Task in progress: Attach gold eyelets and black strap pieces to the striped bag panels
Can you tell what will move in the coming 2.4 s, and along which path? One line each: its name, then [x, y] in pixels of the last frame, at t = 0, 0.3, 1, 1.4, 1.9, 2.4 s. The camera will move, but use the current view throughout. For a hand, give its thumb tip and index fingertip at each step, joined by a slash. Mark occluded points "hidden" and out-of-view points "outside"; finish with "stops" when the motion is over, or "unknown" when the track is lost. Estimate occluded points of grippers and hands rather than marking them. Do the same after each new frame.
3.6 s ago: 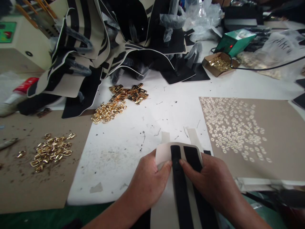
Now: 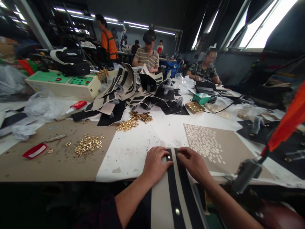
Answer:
grey electric screwdriver: [246, 176] [247, 174] [209, 137] [191, 136] [187, 137] [179, 137]
right hand: [179, 155]/[177, 154] [242, 181]/[254, 181] [192, 138]/[194, 145] [175, 137]/[178, 144] [169, 141]/[174, 146] [164, 141]/[171, 149]

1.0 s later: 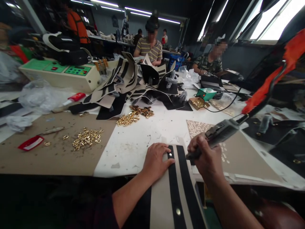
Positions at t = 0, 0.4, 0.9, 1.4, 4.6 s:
beige panel with black stripes: [175, 187] [175, 185] [174, 183] [173, 181] hidden
grey electric screwdriver: [217, 135] [195, 133] [191, 134] [182, 133] [238, 176]
left hand: [172, 161]/[171, 153] [174, 162]/[172, 152] [173, 160]/[172, 153] [173, 159]/[171, 153] [160, 143]/[158, 147]
right hand: [197, 135]/[199, 143] [177, 134]/[180, 141] [171, 138]/[175, 144] [166, 138]/[172, 146] unknown

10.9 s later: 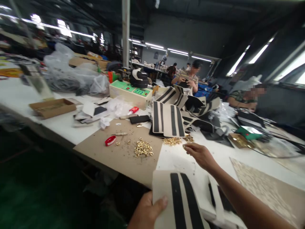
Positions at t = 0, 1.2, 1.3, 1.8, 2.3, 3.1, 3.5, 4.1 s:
beige panel with black stripes: [177, 200] [198, 204] stops
gold eyelet: [184, 146] [225, 190] [225, 190] [224, 189] [226, 190] [223, 188] stops
left hand: [169, 195]/[173, 195] [196, 170]/[193, 169] stops
right hand: [185, 147]/[183, 148] [232, 195]/[226, 189] [231, 193]/[226, 190] [230, 191]/[226, 192] [231, 190]/[225, 189] [226, 191]/[223, 189] [227, 192]/[225, 192] [229, 193]/[226, 191]

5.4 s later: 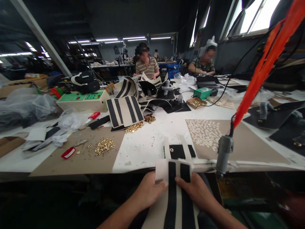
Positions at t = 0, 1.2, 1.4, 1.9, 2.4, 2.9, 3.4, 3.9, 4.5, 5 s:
beige panel with black stripes: [173, 194] [177, 169] [175, 163] [174, 160] [174, 161] [175, 165] [176, 159] [177, 159] [176, 169] [175, 174]
left hand: [168, 183]/[172, 178] [169, 162]/[169, 167] [169, 155]/[169, 158] [168, 147]/[169, 148] [167, 149]/[167, 150] [170, 150]/[172, 146] [172, 148]/[170, 145] [172, 148]/[170, 145] [171, 150]/[171, 147] [171, 152]/[171, 148]
right hand: [176, 177]/[173, 179] [177, 160]/[179, 162] [177, 152]/[178, 155] [175, 146]/[177, 149] [175, 147]/[178, 151] [175, 147]/[176, 148] [235, 149]/[233, 148] [231, 150]/[228, 150] [233, 159]/[231, 161] [199, 153]/[198, 155]

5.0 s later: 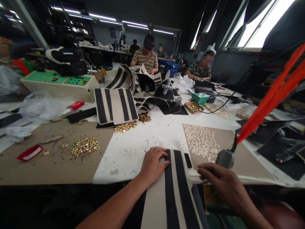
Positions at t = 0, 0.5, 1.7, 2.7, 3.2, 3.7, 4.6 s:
grey electric screwdriver: [223, 163] [223, 163] [223, 163] [223, 165] [205, 151] [187, 138] [177, 139]
right hand: [201, 169]/[199, 169] [170, 159]/[168, 160] [169, 158]/[170, 161] [210, 161]/[211, 163] unknown

